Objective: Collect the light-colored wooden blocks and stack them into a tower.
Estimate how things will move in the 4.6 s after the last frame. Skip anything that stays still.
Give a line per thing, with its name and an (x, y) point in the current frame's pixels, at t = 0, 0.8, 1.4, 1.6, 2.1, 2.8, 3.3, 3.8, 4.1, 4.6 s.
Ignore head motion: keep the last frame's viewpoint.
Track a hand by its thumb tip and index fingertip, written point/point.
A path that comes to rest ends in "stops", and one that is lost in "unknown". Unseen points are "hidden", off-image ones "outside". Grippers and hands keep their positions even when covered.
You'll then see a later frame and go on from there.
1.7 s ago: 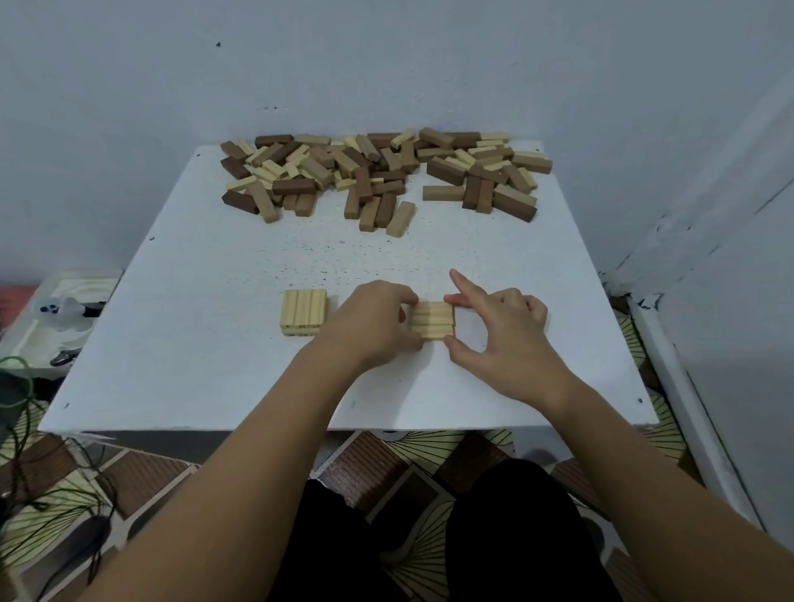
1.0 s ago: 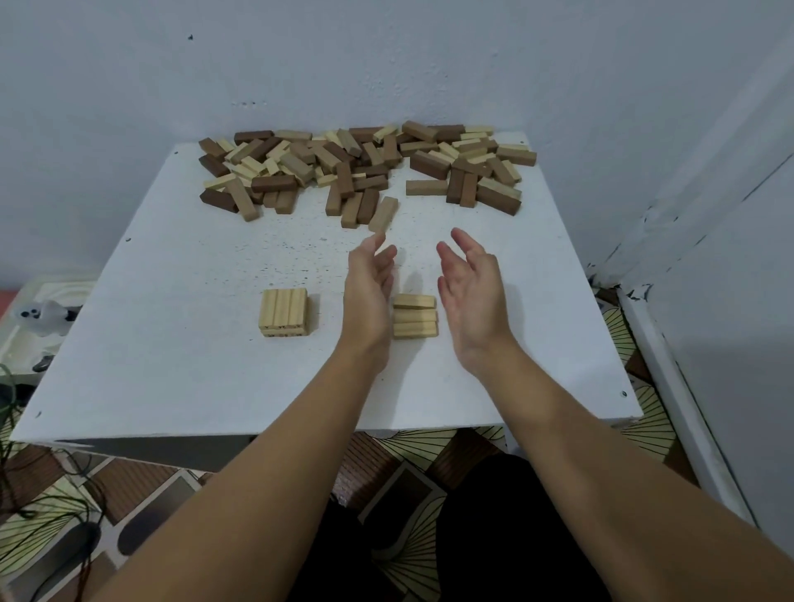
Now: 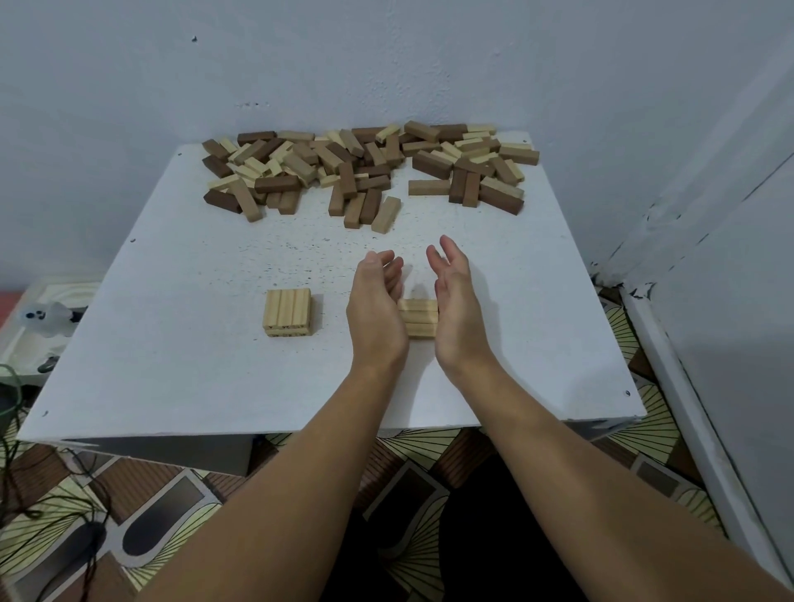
set of three light wooden blocks: (419, 318) (420, 317) (419, 316) (418, 311) (315, 285) (279, 296) (283, 303) stops
left hand: (372, 257)/(397, 254) (418, 340)/(403, 282) (418, 339)/(415, 297) (418, 335)/(412, 290) (305, 307)/(311, 263) (269, 316)/(276, 274) stops
right hand: (446, 267)/(439, 238) (432, 339)/(435, 281) (430, 336)/(428, 295) (426, 333)/(425, 293) (324, 310)/(325, 266) (290, 317)/(290, 275) (293, 323)/(292, 282) stops

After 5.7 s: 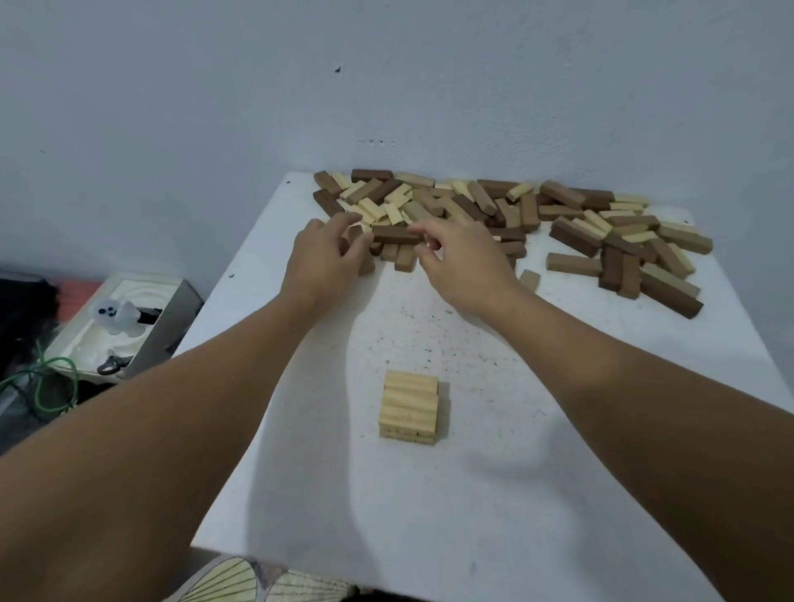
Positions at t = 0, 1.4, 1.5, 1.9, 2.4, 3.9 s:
set of three light wooden blocks: hidden hidden hidden (366, 206) (393, 217) (572, 416)
left hand: (366, 229)/(361, 215) (323, 217)/(324, 215) (322, 213)/(322, 213) (326, 216)/(328, 214) (355, 194)/(349, 200) (559, 412)/(551, 383)
right hand: (419, 243)/(408, 226) (370, 210)/(376, 187) (364, 217)/(369, 202) (357, 218)/(376, 197) (378, 227)/(402, 200) (615, 411)/(618, 388)

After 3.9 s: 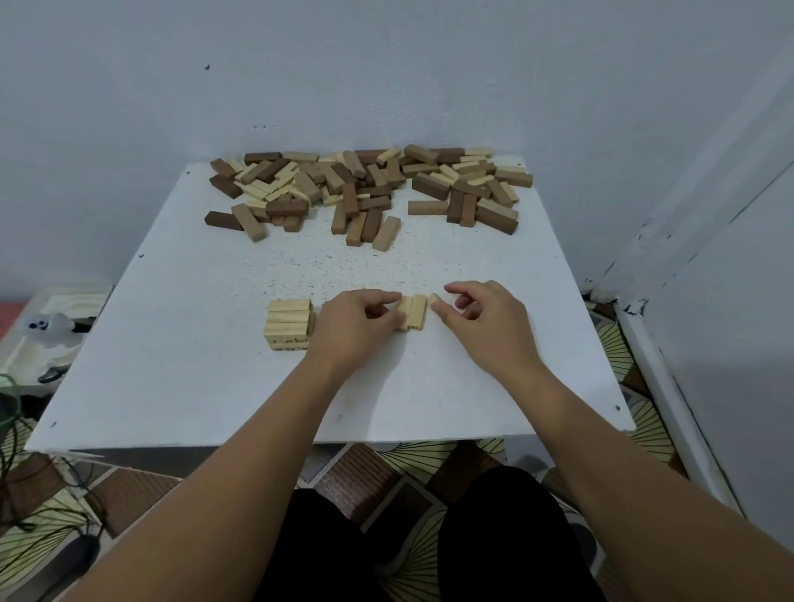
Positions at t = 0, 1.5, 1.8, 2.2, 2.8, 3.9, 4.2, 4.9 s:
set of three light wooden blocks: (414, 312) (424, 307) (424, 309) (424, 310) (425, 310) (424, 309) (425, 310) (314, 293)
left hand: (402, 309)/(399, 292) (421, 331)/(415, 288) (419, 330)/(418, 293) (420, 334)/(422, 294) (423, 332)/(421, 296) (427, 330)/(422, 295) (426, 327)/(422, 291) (312, 309)/(315, 260)
right hand: (438, 300)/(446, 287) (434, 325)/(444, 307) (433, 326)/(445, 308) (429, 324)/(442, 289) (429, 325)/(439, 286) (425, 327)/(427, 286) (425, 322)/(425, 285) (308, 310)/(316, 265)

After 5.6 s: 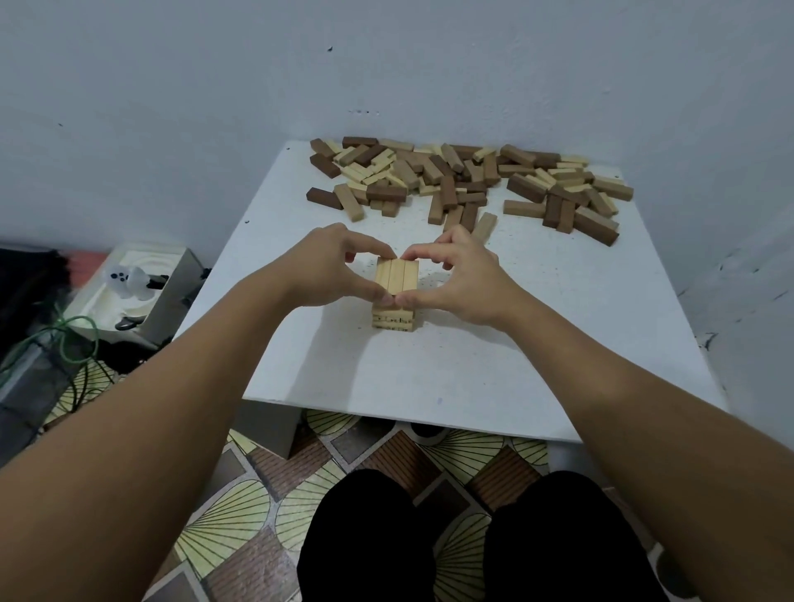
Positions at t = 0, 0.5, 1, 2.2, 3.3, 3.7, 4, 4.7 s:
left hand: (393, 290)/(398, 247) (393, 301)/(400, 258) (391, 299)/(399, 260) (388, 309)/(394, 271) (392, 312)/(394, 268) (370, 248)/(368, 219) (358, 195)/(357, 190) (362, 183)/(360, 182)
right hand: (392, 293)/(398, 253) (391, 303)/(398, 265) (390, 306)/(398, 269) (395, 311)/(400, 270) (394, 310)/(401, 268) (433, 231)/(416, 237) (406, 206)/(400, 198) (399, 176)/(396, 178)

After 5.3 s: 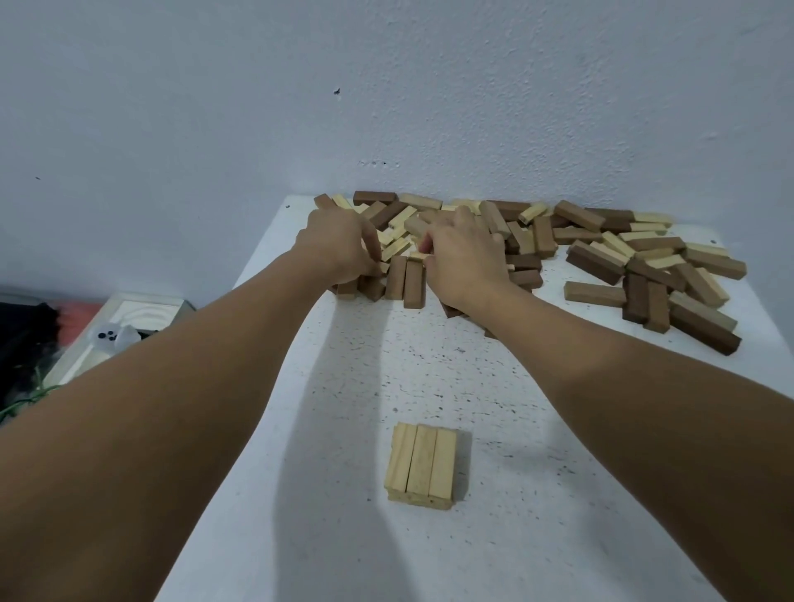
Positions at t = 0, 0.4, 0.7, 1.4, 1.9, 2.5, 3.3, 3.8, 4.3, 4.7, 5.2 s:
set of three light wooden blocks: hidden (399, 246) (398, 249) (439, 251) (582, 394) (646, 473) (631, 467) (629, 478) (623, 474) (624, 472) (608, 476)
left hand: (386, 269)/(381, 258) (380, 265)/(370, 256) (377, 269)/(372, 257) (402, 266)/(392, 263) (571, 402)/(552, 384) (591, 478)/(608, 458) (617, 492)/(602, 458) (649, 523)/(620, 466) (629, 506)/(601, 457) (669, 522)/(612, 438) (607, 511)/(581, 420)
right hand: (440, 257)/(425, 247) (417, 247)/(396, 242) (418, 241)/(411, 252) (443, 250)/(451, 263) (603, 388)/(601, 396) (678, 503)/(682, 452) (665, 448)/(666, 472) (657, 466)/(665, 484) (654, 469)/(656, 443) (660, 462)/(660, 464) (657, 472)/(635, 436)

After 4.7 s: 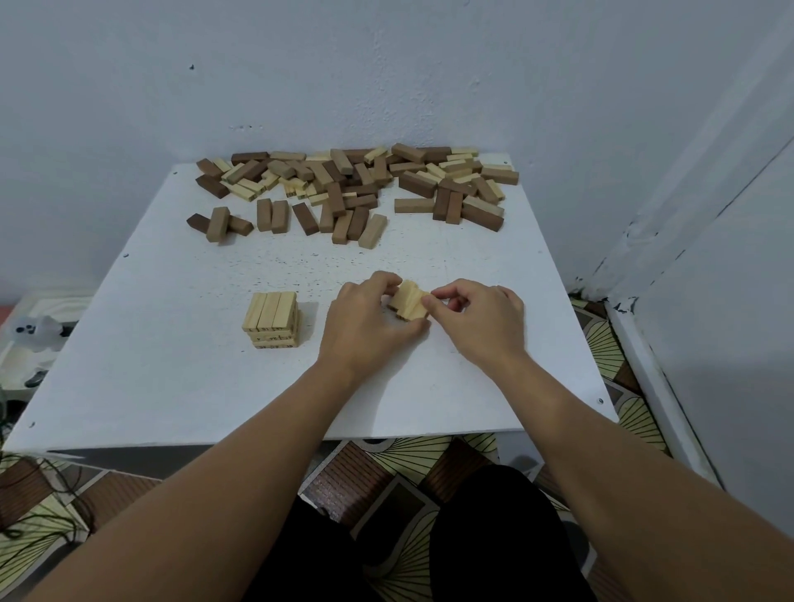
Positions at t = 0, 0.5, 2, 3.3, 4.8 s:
set of three light wooden blocks: (409, 300) (401, 306) (400, 307) (400, 306) (389, 292)
left hand: (429, 319)/(402, 282) (396, 323)/(378, 272) (395, 320)/(386, 291) (396, 327)/(387, 288) (383, 310)/(383, 274)
right hand: (428, 289)/(436, 295) (429, 297)/(422, 282) (416, 315)/(421, 294) (413, 310)/(415, 277) (397, 309)/(400, 272)

